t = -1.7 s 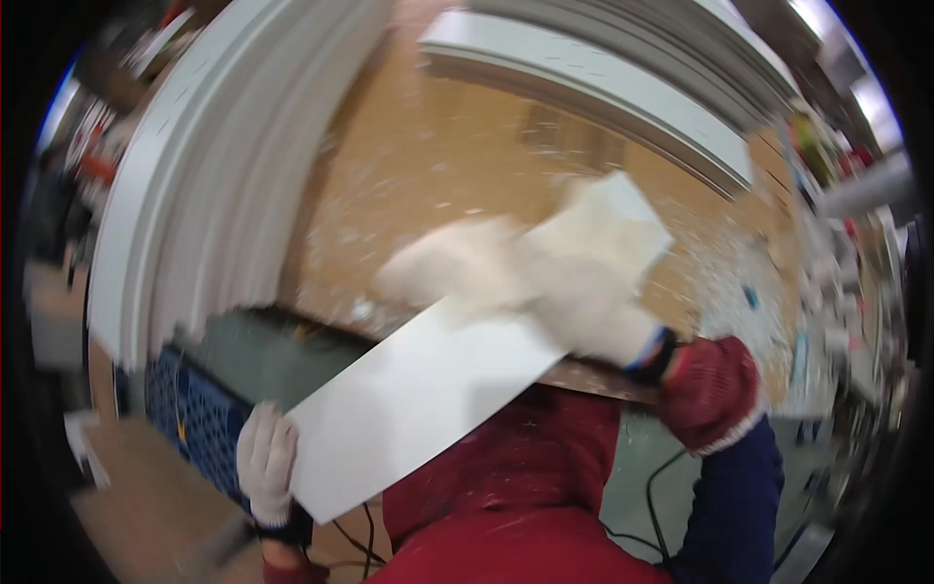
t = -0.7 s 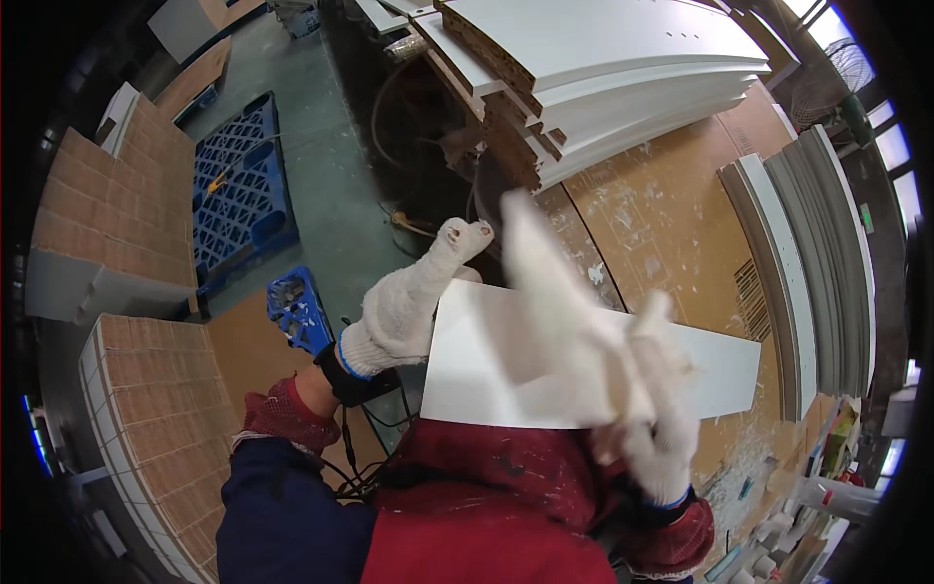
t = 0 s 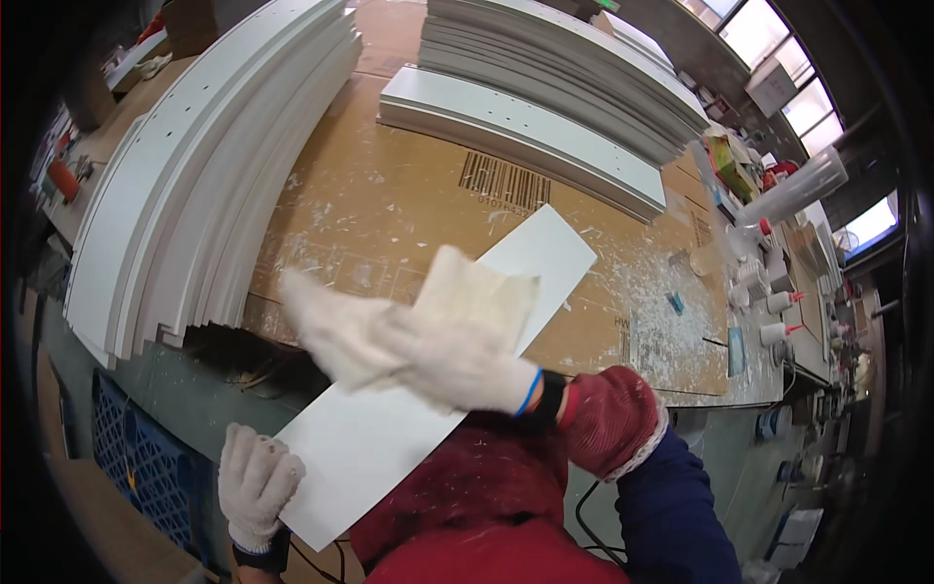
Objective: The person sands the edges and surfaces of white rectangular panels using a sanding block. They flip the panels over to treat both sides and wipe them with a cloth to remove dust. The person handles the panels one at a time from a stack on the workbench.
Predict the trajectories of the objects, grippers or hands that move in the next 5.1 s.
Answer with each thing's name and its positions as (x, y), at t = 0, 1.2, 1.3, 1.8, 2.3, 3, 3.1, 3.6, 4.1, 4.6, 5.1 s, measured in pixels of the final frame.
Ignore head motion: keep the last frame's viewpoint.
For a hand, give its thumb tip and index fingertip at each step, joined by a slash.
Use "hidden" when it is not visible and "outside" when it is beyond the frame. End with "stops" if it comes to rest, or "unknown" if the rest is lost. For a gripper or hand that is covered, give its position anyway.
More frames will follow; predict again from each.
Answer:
white rectangular panel: (430, 380) (455, 328) (454, 332) (443, 343) (455, 351) (449, 351) (449, 351) (446, 351) (446, 348) (447, 343) (435, 335)
cream wiping cloth: (416, 321) (313, 196) stops
small blue sanding block: (676, 304) (679, 302) (680, 302) (631, 240) (557, 192) (554, 186) (553, 191) (553, 193) (555, 193) (629, 247) (683, 295)
left hand: (285, 468)/(277, 454) (253, 459)/(246, 437) (250, 454)/(235, 430) (244, 463)/(227, 436) (248, 466)/(241, 442) (241, 465)/(236, 441) (240, 464)/(235, 441) (240, 463)/(235, 440) (245, 464)/(232, 436) (247, 460)/(236, 433) (243, 453)/(233, 427)
right hand: (412, 360)/(375, 329) (662, 299)/(672, 283) (675, 311)/(690, 294) (639, 246)/(635, 237) (549, 202)/(547, 196) (547, 199)/(545, 194) (548, 200)/(546, 194) (550, 201)/(547, 196) (552, 202)/(551, 199) (583, 211)/(582, 211) (689, 299)/(688, 292)

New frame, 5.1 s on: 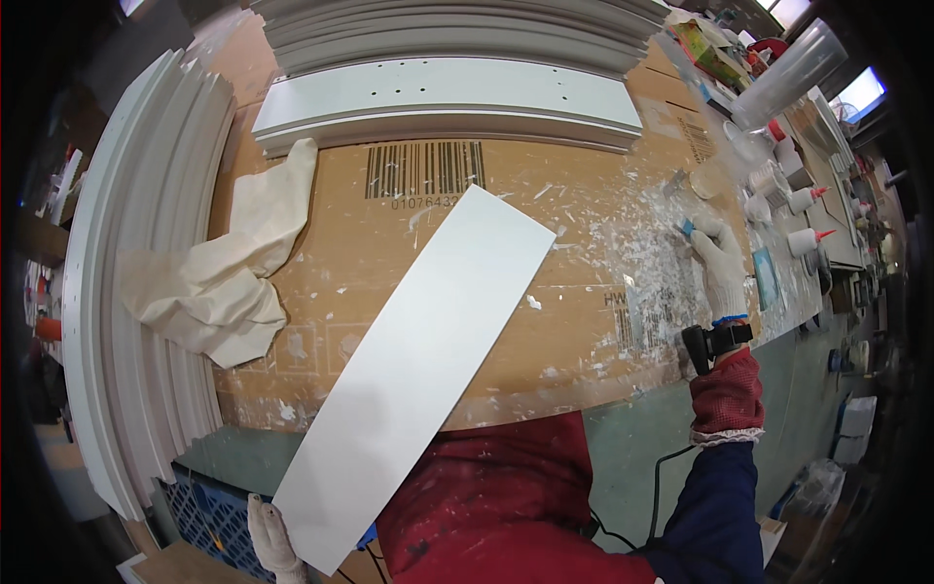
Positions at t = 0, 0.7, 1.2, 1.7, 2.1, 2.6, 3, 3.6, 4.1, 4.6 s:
white rectangular panel: (409, 358) (414, 366) (355, 371) (240, 267) (80, 302) (97, 274) stops
cream wiping cloth: (231, 274) (231, 274) (231, 274) (231, 274) (231, 274) (231, 274) (231, 274) (231, 274) (255, 277) (78, 310)
small blue sanding block: (687, 229) (691, 259) (691, 259) (691, 259) (691, 259) (691, 259) (691, 259) (691, 259) (691, 259) hidden
left hand: (279, 518)/(260, 504) (296, 537)/(281, 517) (341, 581)/(331, 554) (297, 556)/(318, 524) (122, 554)/(127, 511) (105, 509)/(114, 480) (126, 539)/(151, 527) (295, 375)/(254, 329) (157, 523)/(106, 510) (162, 532)/(120, 512)
right hand: (696, 233)/(692, 223) (564, 373)/(546, 360) (379, 381)/(347, 355) (261, 505)/(264, 490) (68, 437)/(105, 450) (65, 396)/(112, 419) (193, 360)/(233, 367) (433, 226)/(437, 217) (261, 350)/(247, 332) (96, 351)/(76, 337)

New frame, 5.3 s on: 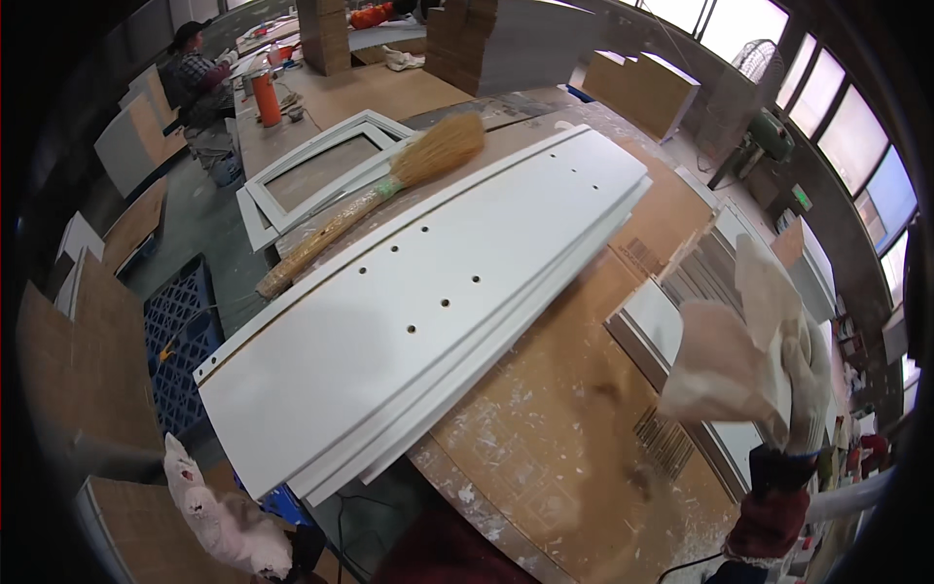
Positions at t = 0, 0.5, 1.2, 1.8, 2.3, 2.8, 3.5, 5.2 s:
cream wiping cloth: (737, 350) (705, 539) (700, 511) hidden hidden (707, 434) (670, 441) (749, 450)
white rectangular panel: (671, 336) (671, 336) (668, 378) (605, 469) (581, 450) (602, 485) (599, 500) (608, 498)
small stack of white panels: (645, 356) (645, 356) (634, 397) (568, 492) (585, 507) (601, 521) (603, 539) (598, 538)
left hand: (248, 556)/(180, 476) (576, 464)/(570, 427) (629, 299)/(593, 293) (517, 508)/(491, 488) (499, 522)/(479, 491) (487, 540)/(474, 507) (476, 553)/(471, 511) (457, 569)/(442, 530)
right hand: (780, 338)/(778, 308) (716, 519)/(719, 509) (742, 473)/(742, 465) unknown

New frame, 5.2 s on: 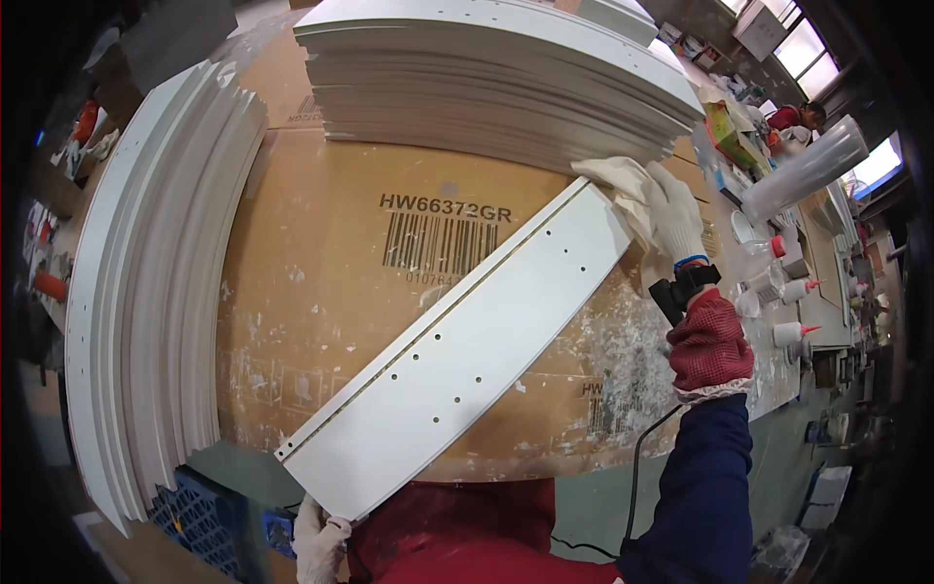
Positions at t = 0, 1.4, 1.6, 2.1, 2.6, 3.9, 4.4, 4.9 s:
cream wiping cloth: (625, 193) (372, 252) stops
metal scraper blade: hidden (603, 381) (589, 388) (532, 306) (511, 219) (483, 268) (367, 390) (274, 490)
white rectangular panel: (467, 347) (503, 341) (499, 340) (501, 336) (504, 309) (415, 397) (374, 436) (378, 449)
small stack of white panels: (504, 391) (510, 360) (510, 360) hidden hidden hidden hidden hidden
left hand: (340, 517)/(329, 481) (395, 492)/(333, 414) (396, 498)/(329, 421) (381, 514)/(325, 442) (380, 519)/(333, 444) (369, 534)/(321, 500) (363, 527)/(342, 513) (362, 522)/(351, 519)
right hand: (643, 184)/(647, 172) (601, 408)/(611, 402) (594, 410)/(600, 409) (555, 339)/(540, 304) (535, 232)/(526, 224) (505, 275)/(501, 267) (372, 406)/(354, 386) (306, 490)/(298, 482)

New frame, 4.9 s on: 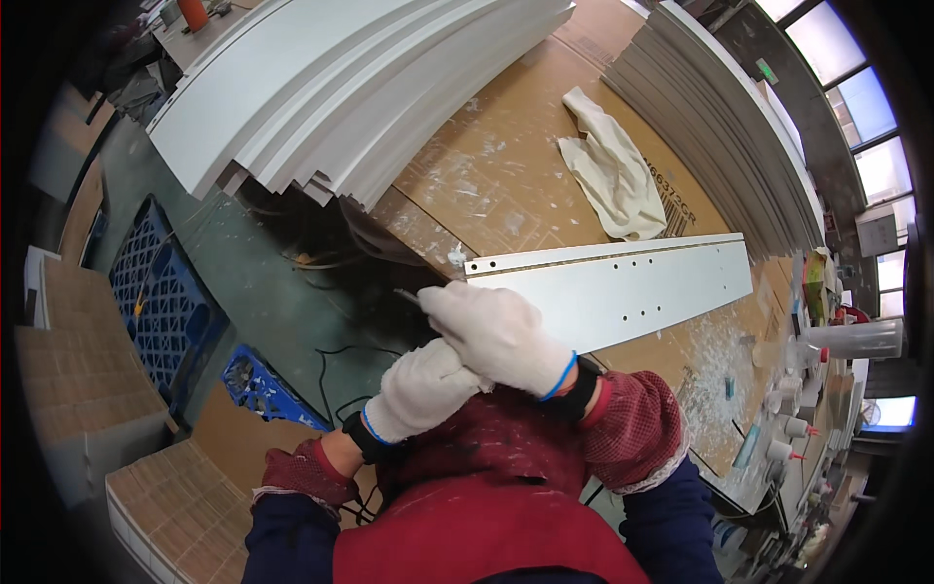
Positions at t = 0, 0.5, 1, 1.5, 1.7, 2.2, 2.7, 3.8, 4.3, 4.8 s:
metal scraper blade: (409, 296) (412, 339) (416, 380) (654, 290) (635, 296) (580, 311) (754, 288) (743, 266) (697, 236) (409, 344)
white rectangular panel: (613, 295) (609, 293) (608, 295) (604, 302) (621, 297) (689, 282) (679, 277) (633, 285) (612, 304) (622, 299)
left hand: (480, 379)/(483, 368) (481, 384)/(473, 372) (421, 339)/(417, 325) (457, 313)/(440, 259) (459, 298)/(450, 250) (464, 379)/(507, 322) (467, 377)/(507, 340) (426, 351)/(431, 334) (477, 383)/(472, 397) (494, 393)/(483, 390)
right hand: (456, 314)/(452, 300) (477, 337)/(459, 308) (475, 382)/(456, 357) (653, 313)/(655, 298) (508, 382)/(507, 373) (595, 347)/(592, 327) (751, 301)/(751, 293) (748, 282)/(751, 280) (699, 254)/(700, 252) (457, 354)/(459, 342)

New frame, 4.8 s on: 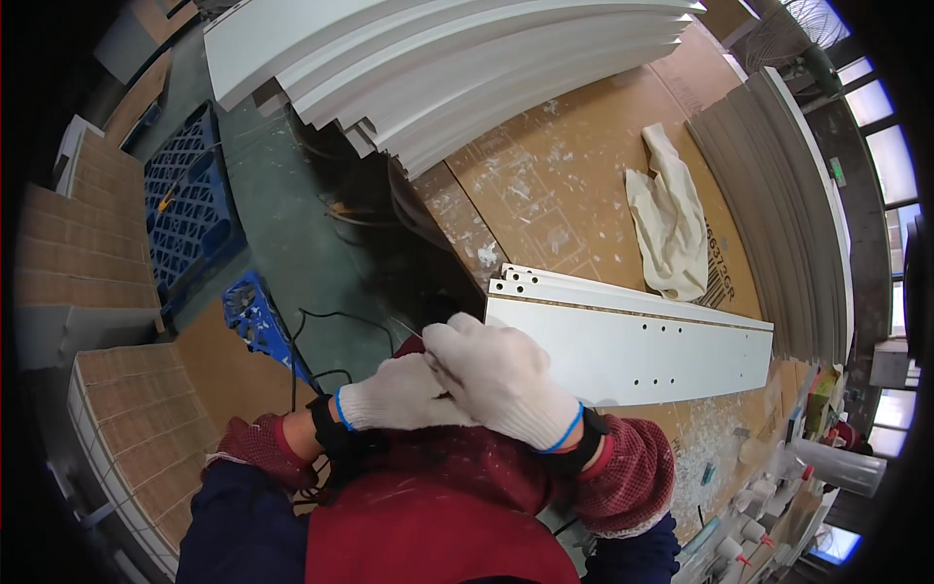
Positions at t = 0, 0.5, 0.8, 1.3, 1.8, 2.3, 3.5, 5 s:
metal scraper blade: (409, 328) (433, 329) (670, 349) (675, 388) (681, 407) (520, 351) (710, 291) (642, 425)
white rectangular panel: (639, 353) (636, 351) (622, 355) (653, 355) (668, 323) (647, 339) (625, 351) (670, 346)
left hand: (478, 407)/(469, 398) (465, 414)/(457, 402) (456, 378)/(485, 330) (499, 397)/(516, 348) (413, 312)/(398, 278) (364, 288)/(383, 292) (476, 368)/(472, 360) (464, 347)/(457, 349)
right hand: (454, 356)/(461, 344) (484, 360)/(481, 345) (665, 370)/(657, 364) (671, 410)/(665, 399) (675, 423)/(673, 410) (544, 384)/(540, 364) (703, 306)/(706, 307) (648, 448)/(647, 438)

